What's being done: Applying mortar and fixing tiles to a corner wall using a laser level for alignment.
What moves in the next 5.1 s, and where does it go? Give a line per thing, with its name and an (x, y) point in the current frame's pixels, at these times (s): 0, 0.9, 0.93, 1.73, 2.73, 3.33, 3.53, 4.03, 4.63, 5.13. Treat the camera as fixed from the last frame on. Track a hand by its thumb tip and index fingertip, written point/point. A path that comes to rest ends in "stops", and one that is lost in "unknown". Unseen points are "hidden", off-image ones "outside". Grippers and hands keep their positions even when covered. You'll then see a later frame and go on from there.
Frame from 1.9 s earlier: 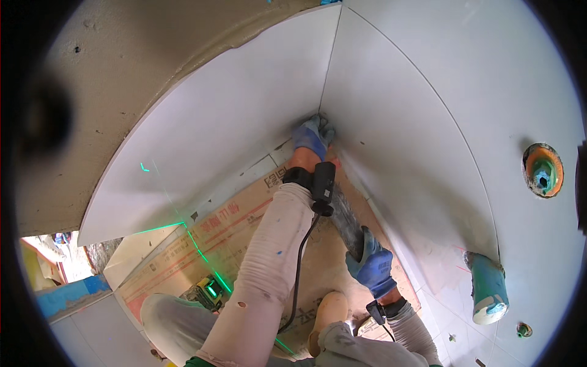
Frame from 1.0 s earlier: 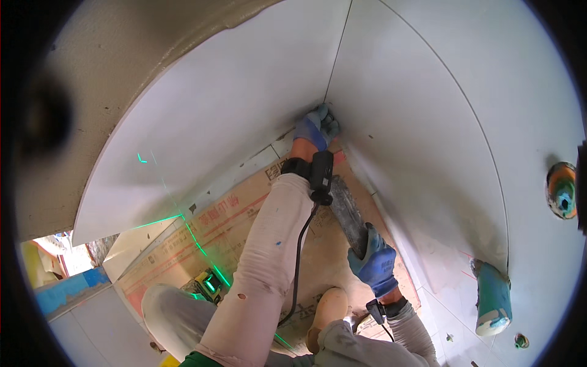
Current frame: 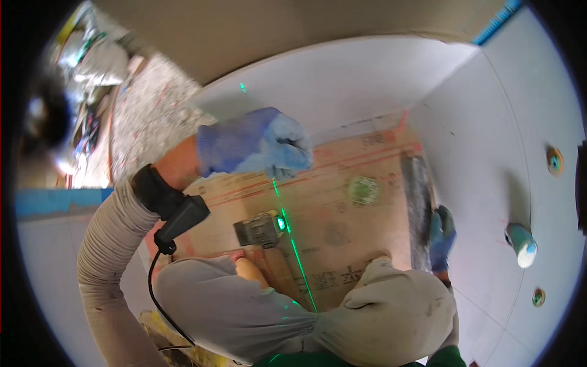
long dark grey rubber tapping block: (419, 211) (396, 207) (396, 207) (396, 207) (396, 207) (396, 207) (396, 207) (396, 207) (396, 207) (413, 198)
left hand: (304, 163)/(297, 167) (252, 126)/(236, 100) (251, 128)/(236, 104) (237, 133)/(223, 91) (241, 120)/(216, 78) (242, 126)/(234, 112) (244, 122)/(223, 91) (237, 122)/(212, 73) (237, 122)/(216, 75) (233, 127)/(217, 89)
right hand: (434, 217)/(436, 209) (383, 196)/(385, 183) (378, 187)/(378, 173) (321, 139)/(325, 136) (349, 167)/(348, 160) (303, 120)/(312, 114) (333, 138)/(329, 125) (299, 112)/(291, 101) (318, 102)/(307, 99) (417, 214)/(436, 192)

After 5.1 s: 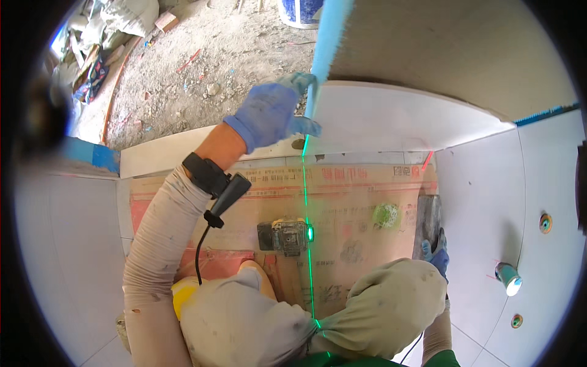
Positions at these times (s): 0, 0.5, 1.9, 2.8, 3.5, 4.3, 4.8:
long dark grey rubber tapping block: (427, 231) (436, 236) hidden hidden (391, 174) (358, 172) (368, 166)
left hand: (317, 127)/(310, 80) (277, 126)/(265, 86) unknown
right hand: (424, 245)/(444, 229) (427, 263)/(448, 245) unknown

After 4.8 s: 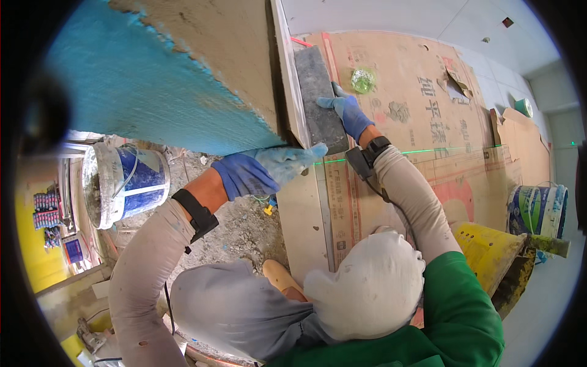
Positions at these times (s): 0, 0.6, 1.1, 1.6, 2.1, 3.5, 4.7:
long dark grey rubber tapping block: (318, 99) (326, 102) (326, 103) (333, 107) (330, 92) (323, 86) (305, 92)
left hand: (277, 155)/(301, 152) (278, 164)/(301, 159) (280, 168)/(302, 155) (284, 169)/(306, 156) (285, 165)/(305, 156) (296, 175)/(313, 154) (288, 164)/(292, 141)
right hand: (320, 99)/(324, 84) (325, 100)/(325, 86) (322, 105)/(326, 90) (322, 106)/(320, 95) (325, 85)/(318, 81) (327, 80)/(334, 64) (309, 83)/(311, 67)

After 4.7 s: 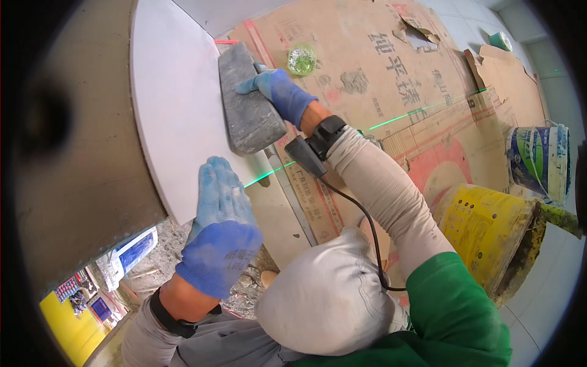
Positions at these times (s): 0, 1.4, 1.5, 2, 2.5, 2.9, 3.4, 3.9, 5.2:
long dark grey rubber tapping block: (246, 97) (401, 119) (405, 120) (398, 107) stops
trowel with yellow-green handle: (543, 213) (543, 213) (543, 213) (543, 213) hidden hidden hidden (484, 298) (293, 232)
left hand: (229, 202)/(225, 176) (89, 222)/(81, 214) (84, 232)/(78, 216) (92, 227)/(87, 210) (99, 217)/(88, 201) (101, 208)/(89, 189) (99, 243)/(93, 230) unknown
right hand: (241, 90)/(242, 70) (412, 123)/(418, 100) (412, 124)/(421, 107) (425, 125)/(430, 97) unknown

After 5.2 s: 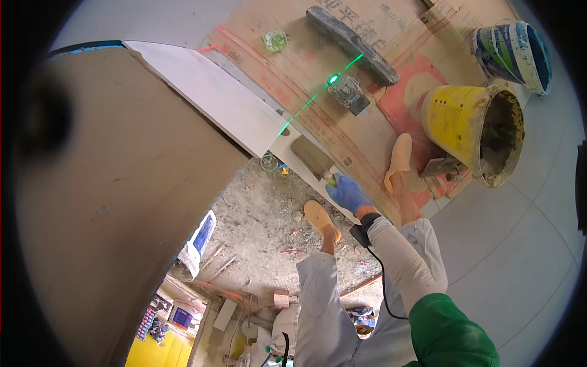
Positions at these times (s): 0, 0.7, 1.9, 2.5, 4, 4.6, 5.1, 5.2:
trowel with yellow-green handle: (318, 163) (302, 153) (288, 192) (496, 181) (317, 168) (311, 141) (313, 146) (313, 147)
left hand: outside (115, 341)/(101, 332) (124, 346)/(107, 339) (106, 346)/(108, 317) (235, 298)/(223, 283) (209, 292)/(196, 280) stops
right hand: (328, 185)/(334, 179) (315, 179)/(319, 175) (319, 242)/(320, 224) (481, 235)/(494, 221) (324, 200)/(330, 194) (329, 161)/(337, 154) (342, 170)/(348, 159) (344, 171)/(350, 159)

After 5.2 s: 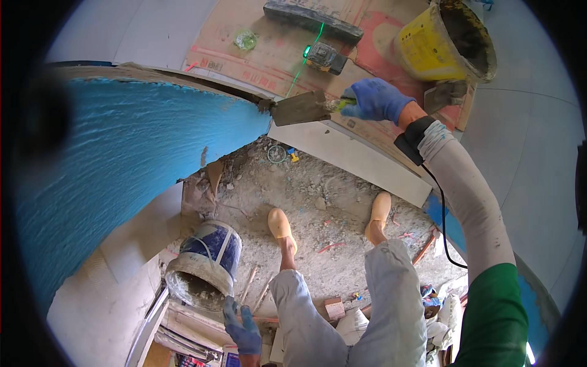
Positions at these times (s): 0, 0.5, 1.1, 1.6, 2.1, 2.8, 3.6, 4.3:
trowel with yellow-green handle: (309, 108) (314, 105) (496, 63) (441, 139) (297, 146) (277, 139) (494, 90) (504, 101)
left hand: (245, 309)/(230, 298) (239, 309)/(224, 298) (248, 304)/(235, 293) (255, 295)/(243, 283) (209, 302)/(200, 291) (201, 298)/(192, 288) (218, 315)/(209, 304) (245, 325)/(239, 328)
right hand: (347, 110)/(348, 100) (369, 120)/(369, 107) (504, 113)/(509, 100) (421, 193)/(429, 179) (273, 177)/(282, 176) (258, 175)/(260, 176) (478, 153)/(481, 132) (439, 272)/(439, 271)

